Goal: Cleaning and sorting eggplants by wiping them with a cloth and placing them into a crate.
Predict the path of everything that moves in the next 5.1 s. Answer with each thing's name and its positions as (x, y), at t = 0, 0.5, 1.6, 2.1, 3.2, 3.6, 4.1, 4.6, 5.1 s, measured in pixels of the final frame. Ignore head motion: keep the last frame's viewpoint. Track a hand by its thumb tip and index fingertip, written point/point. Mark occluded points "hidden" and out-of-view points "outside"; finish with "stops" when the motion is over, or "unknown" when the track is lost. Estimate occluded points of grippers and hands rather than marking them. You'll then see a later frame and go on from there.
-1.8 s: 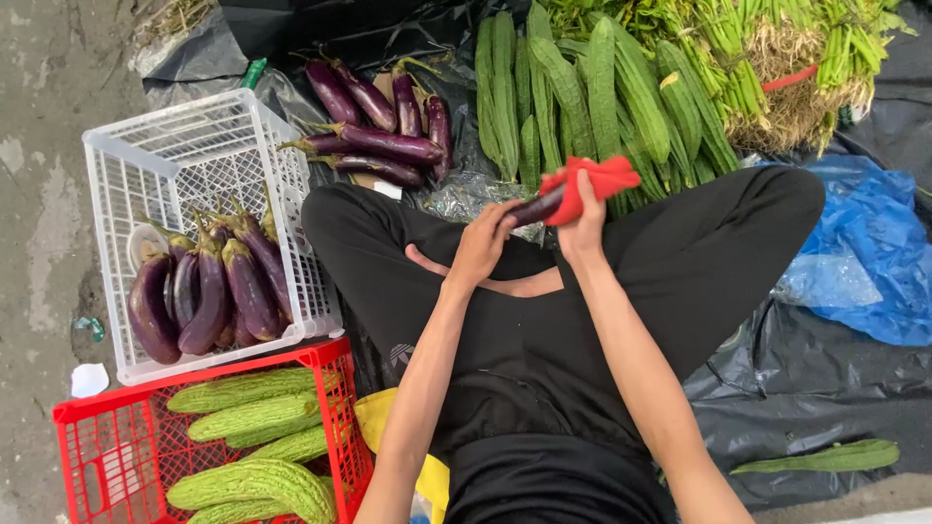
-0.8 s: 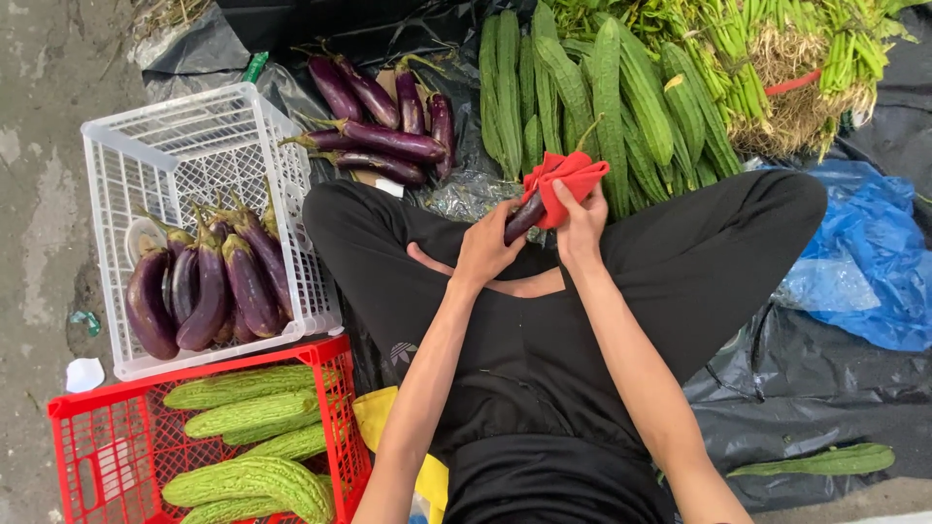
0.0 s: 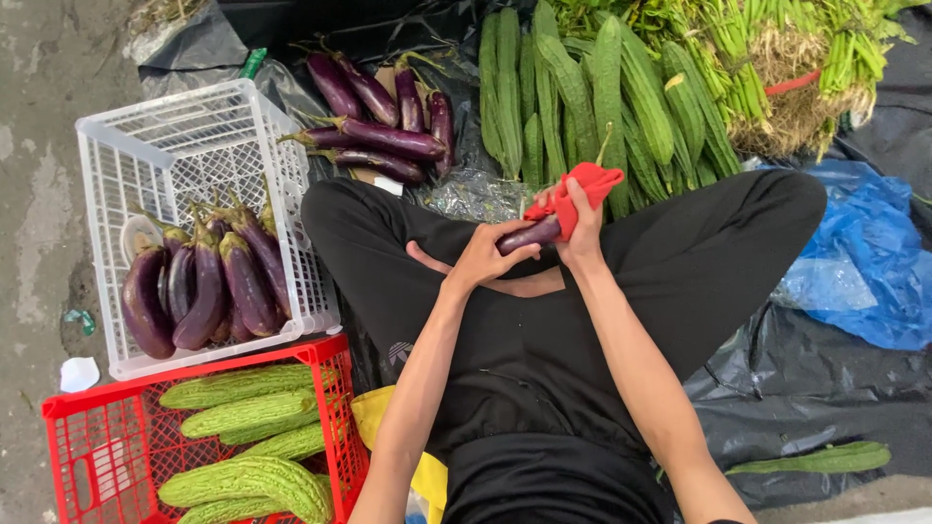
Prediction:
red cloth: (580, 192) (543, 188) (576, 185) (604, 193) (574, 178) (569, 193) (595, 207) (609, 210) (600, 195)
long slender purple eggplant: (542, 230) (518, 219) (543, 222) (553, 217) (532, 221) (532, 229) (548, 245) (555, 238) (555, 222)
left hand: (537, 252)/(536, 231) (532, 233)/(519, 202) (524, 228)/(527, 245) (536, 245)/(526, 199) (535, 247)/(528, 208) (547, 251)/(533, 218) (553, 262)/(534, 231) (552, 249)/(539, 232) (534, 232)/(533, 235)
right hand: (571, 179)/(562, 190) (528, 183)/(530, 177) (580, 171)/(553, 180) (605, 174)/(582, 188) (544, 187)/(560, 167) (536, 196)/(547, 180) (570, 196)/(568, 212) (616, 198)/(580, 212) (594, 180)/(578, 196)

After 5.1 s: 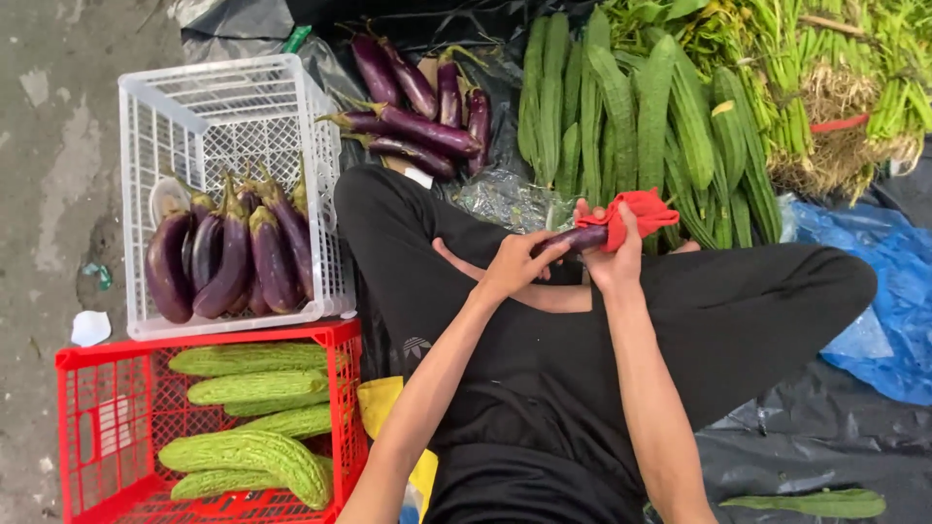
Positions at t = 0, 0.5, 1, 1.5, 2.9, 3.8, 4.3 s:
red cloth: (635, 215) (631, 217) (614, 223) (654, 202) (658, 109) (616, 153) (621, 150)
long slender purple eggplant: (585, 237) (572, 224) (583, 235) (609, 225) (652, 75) (592, 175) (582, 179)
left hand: (565, 246)/(562, 248) (560, 239)/(554, 215) (560, 238)/(566, 250) (551, 240)/(572, 242) (537, 121)/(543, 92) (594, 213)/(572, 189) (575, 206)/(560, 175)
right hand: (630, 200)/(612, 214) (606, 204)/(606, 201) (572, 221)/(597, 207) (589, 199)/(622, 196) (629, 131)/(646, 102) (563, 164)/(594, 139) (583, 150)/(602, 137)

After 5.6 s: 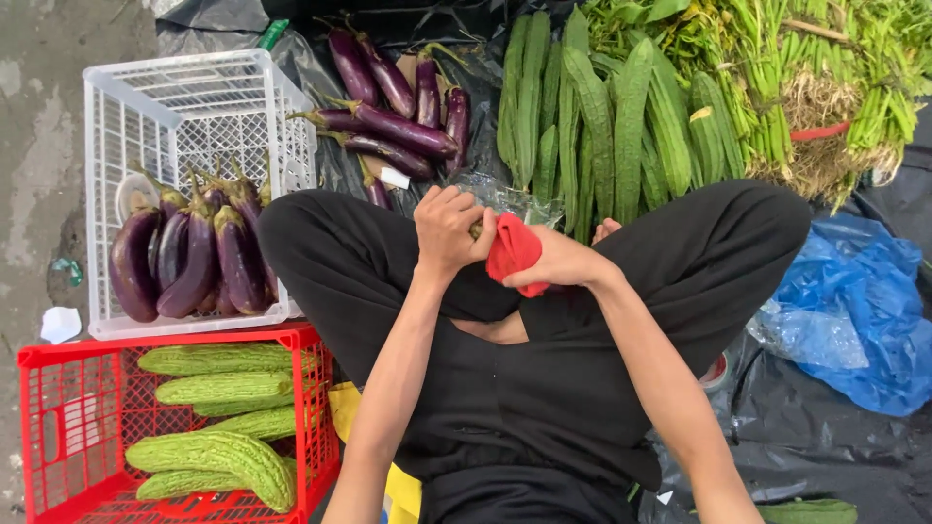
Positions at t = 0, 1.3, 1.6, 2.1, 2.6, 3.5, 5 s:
red cloth: (514, 250) (532, 197) (554, 177) (633, 153) (572, 163) (555, 196) (571, 206)
long slender purple eggplant: (485, 234) (487, 199) (501, 195) (560, 191) (513, 189) (510, 207) (523, 215)
left hand: (491, 208)/(474, 231) (445, 182)/(449, 209) (460, 183)/(468, 213) (496, 197)/(500, 226) (519, 208)/(499, 230) (525, 219)/(511, 227) (531, 228)/(513, 222)
right hand: (507, 293)/(511, 265) (499, 234)/(512, 193) (578, 168)/(564, 196) (656, 164)/(628, 160) (620, 164)/(572, 160) (546, 171)/(565, 202) (592, 161)/(589, 213)

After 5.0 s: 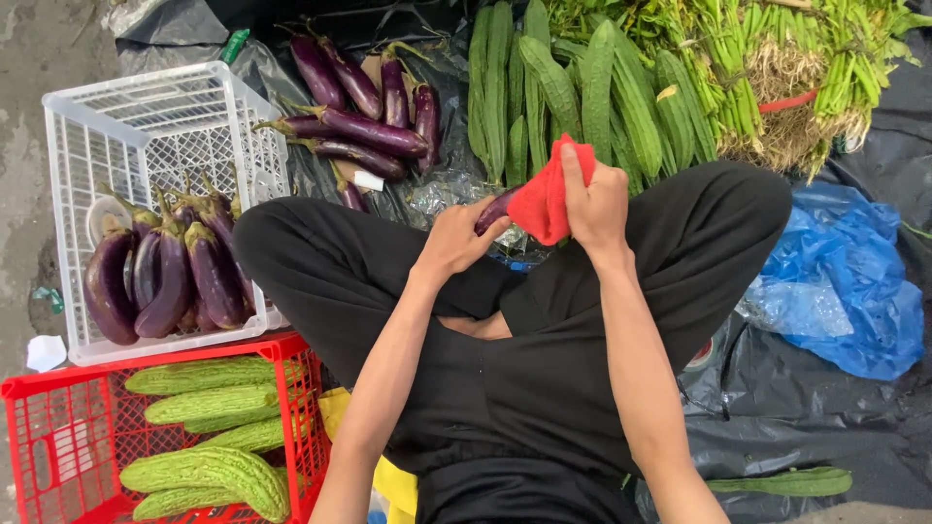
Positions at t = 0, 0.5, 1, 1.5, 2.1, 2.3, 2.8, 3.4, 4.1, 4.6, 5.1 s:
red cloth: (549, 195) (562, 190) (529, 171) (564, 173) (538, 181) (531, 187) (611, 165) (551, 180) (544, 176) (521, 184) (538, 180)
long slender purple eggplant: (502, 207) (512, 203) (500, 207) (569, 165) (565, 154) (566, 150) (577, 181) (588, 148) (572, 143) (556, 140) (577, 135)
left hand: (511, 219)/(494, 214) (513, 218)/(490, 232) (519, 232)/(496, 236) (526, 228)/(516, 216) (505, 212)/(513, 223) (500, 210)/(511, 233) (514, 215)/(509, 250) (505, 200)/(491, 238) (483, 198)/(495, 245) (500, 216)/(489, 251) (503, 208)/(493, 246)
right hand: (566, 148)/(568, 200) (597, 140)/(548, 147) (503, 191)/(538, 156) (523, 160)/(557, 153) (480, 185)/(517, 166) (489, 188)/(512, 175) (597, 140)/(612, 137) (521, 166)/(550, 156) (542, 168)/(564, 144) (488, 194)/(516, 154) (523, 165)/(549, 145)

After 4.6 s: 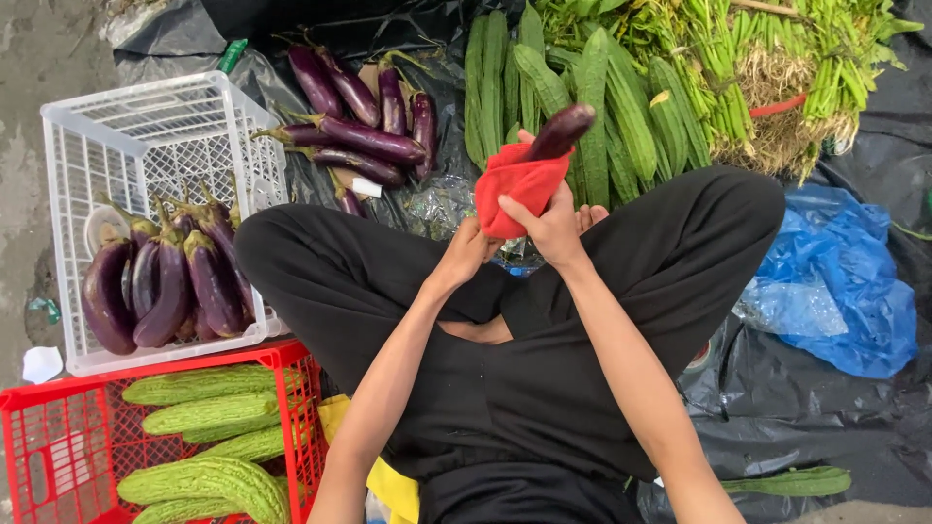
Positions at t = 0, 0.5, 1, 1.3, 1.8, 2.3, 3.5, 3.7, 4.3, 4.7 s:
red cloth: (517, 188) (534, 184) (588, 170) (578, 169) (528, 196) (617, 167) (516, 225) (528, 226) (552, 218) (534, 218)
long slender purple eggplant: (550, 144) (572, 139) (592, 157) (574, 172) (570, 155) (550, 203) (467, 197) (463, 233) (224, 201) (208, 225)
left hand: (498, 220)/(487, 255) (500, 212)/(490, 250) (517, 218)/(498, 252) (508, 223)/(495, 255) (498, 223)/(482, 255) (510, 228)/(486, 259) (487, 192)/(482, 186) (485, 208)/(477, 206) (299, 215)/(252, 193) (258, 249)/(219, 237)
right hand: (485, 198)/(512, 159) (519, 169)/(544, 149) (587, 145)/(639, 120) (557, 151)/(629, 114) (506, 177)/(531, 171) (607, 131)/(645, 126) (506, 198)/(517, 195) (535, 183)/(536, 176) (561, 180)/(560, 170) (543, 181)/(542, 171)

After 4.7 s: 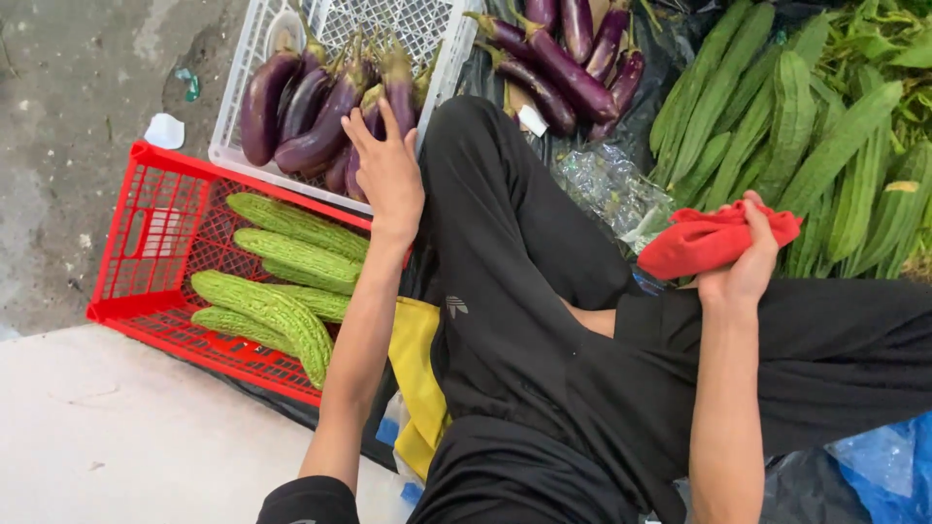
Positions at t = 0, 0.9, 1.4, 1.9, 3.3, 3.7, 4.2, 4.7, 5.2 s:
red cloth: (709, 240) (718, 256) (712, 248) (718, 243) (703, 226) (678, 239) (778, 226) (750, 184) (787, 212)
long slender purple eggplant: (399, 90) (475, 171) stops
glossy purple eggplant: hidden hidden hidden (479, 98) (670, 236) (672, 243) (754, 195) (749, 149) (763, 166)
left hand: (411, 133)/(380, 101) (561, 120)/(498, 80) (495, 135)/(473, 86) (492, 90)/(466, 75) (688, 183)/(671, 164) (657, 182)/(705, 159) (684, 219)/(680, 205) (696, 198)/(698, 204) (675, 175)/(702, 192)
right hand: (749, 209)/(752, 197) (759, 219)/(756, 213) (753, 208)/(748, 200) (754, 205)/(751, 199) (669, 222)/(695, 183) (692, 225)/(679, 216) (902, 250)/(834, 177) (728, 199)/(754, 192) (752, 197)/(787, 179)

